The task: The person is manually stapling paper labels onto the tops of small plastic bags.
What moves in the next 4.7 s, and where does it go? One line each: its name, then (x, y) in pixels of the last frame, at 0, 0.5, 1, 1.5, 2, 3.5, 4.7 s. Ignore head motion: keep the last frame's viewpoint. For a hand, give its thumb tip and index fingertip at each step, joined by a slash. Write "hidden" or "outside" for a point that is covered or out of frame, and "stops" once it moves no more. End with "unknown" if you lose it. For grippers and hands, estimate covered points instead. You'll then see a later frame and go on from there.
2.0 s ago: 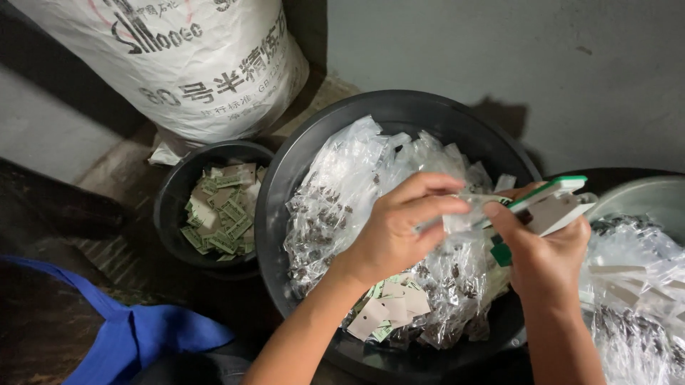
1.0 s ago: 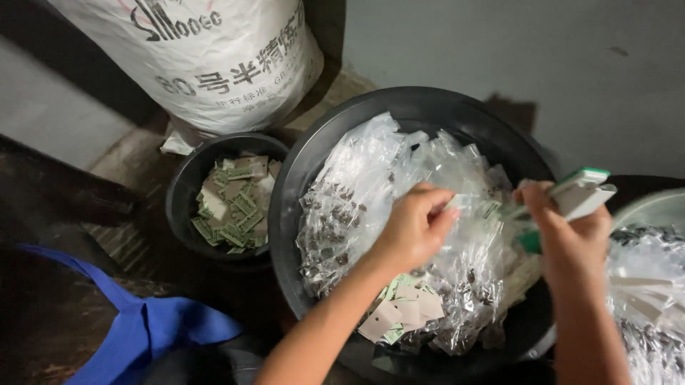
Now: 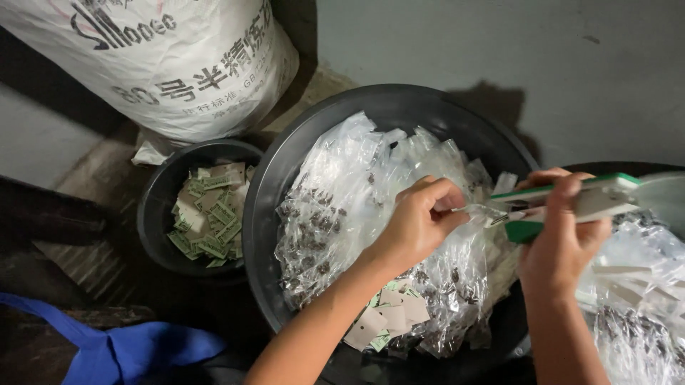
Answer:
green and white stapler: (562, 203) (537, 202) (553, 192) (562, 198) (522, 199) (506, 216) (495, 201)
paper label with small clear plastic bags: (478, 214) (481, 225) (465, 211) (499, 183) (455, 197) (428, 219) (443, 235)
left hand: (469, 219)/(459, 211) (477, 233)/(469, 223) (432, 216)/(432, 218) (359, 165)/(352, 176) (374, 146)/(366, 153) (447, 226)/(436, 213) (452, 239)/(447, 233)
right hand: (570, 176)/(542, 184) (545, 174)/(528, 196) (511, 185)/(503, 188) (520, 193)/(537, 195) (477, 207)/(495, 193) (457, 219)/(476, 216) (486, 172)/(487, 198)

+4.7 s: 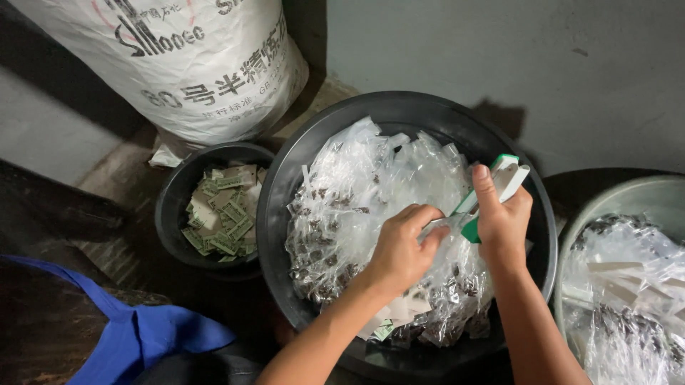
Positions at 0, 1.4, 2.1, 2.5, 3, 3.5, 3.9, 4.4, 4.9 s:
green and white stapler: (490, 195) (484, 198) (480, 199) (477, 198) (480, 205) (475, 211) (477, 210) (459, 224) (469, 205)
paper label with small clear plastic bags: (442, 225) (446, 226) (444, 229) (440, 233) (430, 225) (418, 209) (419, 204) (418, 209) (407, 214)
left hand: (450, 228)/(445, 223) (451, 233)/(449, 223) (449, 241)/(442, 225) (450, 256)/(441, 244) (429, 235)/(430, 217) (416, 224)/(408, 195) (420, 221)/(411, 195) (429, 223)/(397, 181) (367, 177)/(390, 171)
right hand: (482, 168)/(483, 192) (486, 170)/(481, 193) (460, 178)/(471, 203) (464, 178)/(471, 205) (485, 179)/(469, 195) (439, 221)/(451, 212) (439, 218)/(455, 209) (437, 215)/(452, 211) (438, 221)/(453, 213)

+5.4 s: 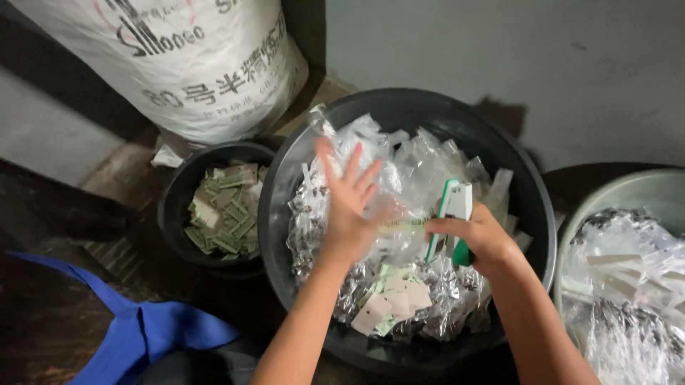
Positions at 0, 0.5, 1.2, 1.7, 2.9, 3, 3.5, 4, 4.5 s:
green and white stapler: (453, 216) (461, 209) (454, 213) (442, 219) (610, 372) (677, 326) (603, 287) (549, 263) (448, 219)
paper label with small clear plastic bags: (405, 225) (410, 216) (413, 223) (413, 229) (588, 360) (625, 332) (575, 301) hidden hidden
green printed label with small clear plastic bags: hidden hidden hidden hidden hidden hidden hidden (383, 275) (391, 243)
left hand: (394, 201)/(337, 149) (415, 233)/(396, 225) (414, 223)/(389, 153) (432, 253)/(439, 235) (363, 306)/(366, 294) (364, 306)/(366, 294) (352, 289)/(354, 279) (387, 299)/(378, 273) (386, 259)/(384, 247)
right hand: (425, 227)/(433, 220) (432, 217)/(446, 214) (429, 229)/(438, 223) (431, 236)/(445, 214) (613, 383)/(624, 380) (661, 331)/(677, 336) (594, 293)/(610, 282) (627, 228)/(624, 224) (419, 239)/(421, 206)

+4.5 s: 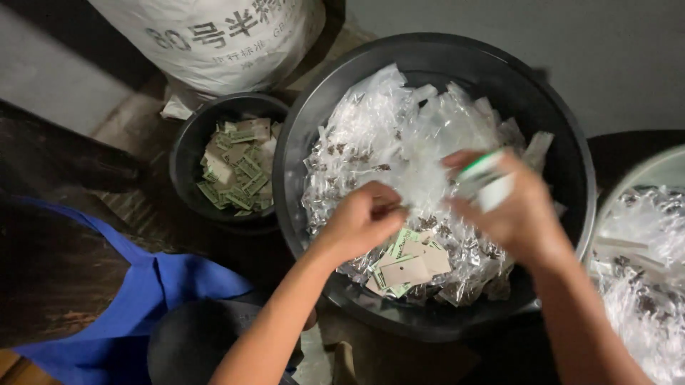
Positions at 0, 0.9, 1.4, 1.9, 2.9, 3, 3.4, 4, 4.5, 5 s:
green and white stapler: (485, 182) (562, 170) (575, 161) (595, 146) (552, 171) (567, 173) (507, 172) (498, 170) (575, 198) outside
green printed label with small clear plastic bags: (417, 205) (492, 191) (492, 165) (476, 147) (452, 187) (446, 188) (458, 213) (462, 209) (445, 197) (458, 223)
left hand: (411, 222)/(408, 209) (387, 98)/(362, 102) (396, 99)/(395, 107) (473, 168)/(446, 131) (457, 196)/(444, 190) (454, 196)/(445, 191) (474, 219)/(463, 207) (474, 218)/(465, 197) (459, 211)/(437, 180) (522, 322)/(505, 340)
right hand: (449, 202)/(454, 167) (519, 176)/(534, 167) (523, 159)/(539, 152) (525, 145)/(542, 140) (508, 168)/(528, 160) (533, 156)/(546, 150) (496, 142)/(494, 172) (493, 142)/(489, 170) (613, 164)/(557, 177) outside

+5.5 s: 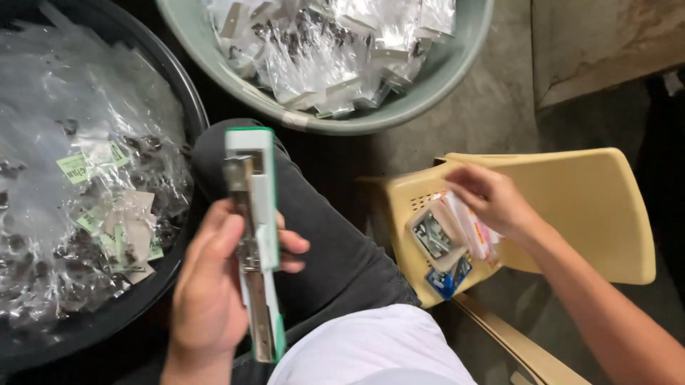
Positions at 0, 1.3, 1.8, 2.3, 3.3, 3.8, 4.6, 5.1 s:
green and white stapler: (255, 235) (221, 265) (218, 250) (183, 249) (197, 289) (205, 288) outside outside
left hand: (237, 223)/(259, 209) (215, 250)/(225, 244) (217, 239)/(223, 231) (185, 252)/(187, 279) (200, 280)/(194, 244) (209, 287)/(202, 246) outside (81, 155)/(77, 144)
right hand: (451, 197)/(443, 190) (451, 233)/(442, 232) (465, 232)/(463, 220) (357, 165)/(343, 152) (163, 286)/(163, 284) (169, 284)/(167, 279) outside outside

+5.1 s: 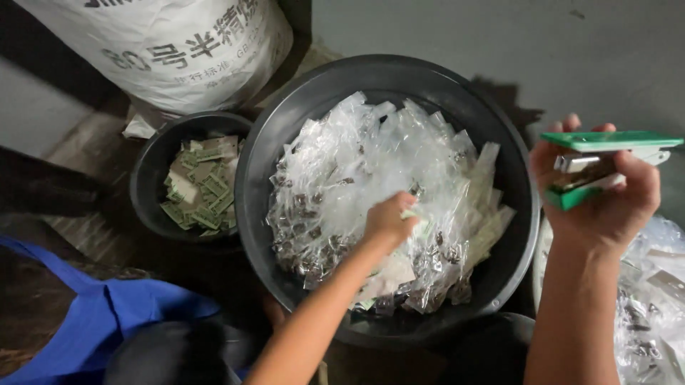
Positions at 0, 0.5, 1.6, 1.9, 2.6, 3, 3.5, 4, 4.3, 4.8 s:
green and white stapler: (601, 163) (521, 177) (545, 182) (488, 176) (511, 165) (508, 171) (539, 166) (521, 177) (506, 182) (513, 176)
green printed label with small clear plastic bags: (420, 222) (419, 170) (438, 191) (445, 201) (447, 157) (446, 156) (474, 150) (450, 159) (425, 170) (431, 164)
small clear plastic bag: hidden hidden hidden hidden hidden hidden (347, 166) (381, 105) (391, 105) (419, 134)
left hand: (411, 215)/(414, 207) (417, 166)/(410, 153) (428, 196)/(428, 185) (444, 205)/(441, 199) (445, 168)/(449, 156) (437, 169)/(444, 154) (341, 167)/(345, 178) (381, 114)/(359, 116) (413, 128)/(371, 115) (408, 183)/(379, 171)
right hand: (619, 157)/(603, 130) (481, 167)/(494, 162) (529, 154)/(534, 137) (498, 148)/(477, 157) (473, 160)/(488, 147) (473, 173)/(489, 157) (496, 160)/(515, 158) (474, 172)/(497, 164) (450, 181)/(473, 165) (457, 174)/(485, 162)

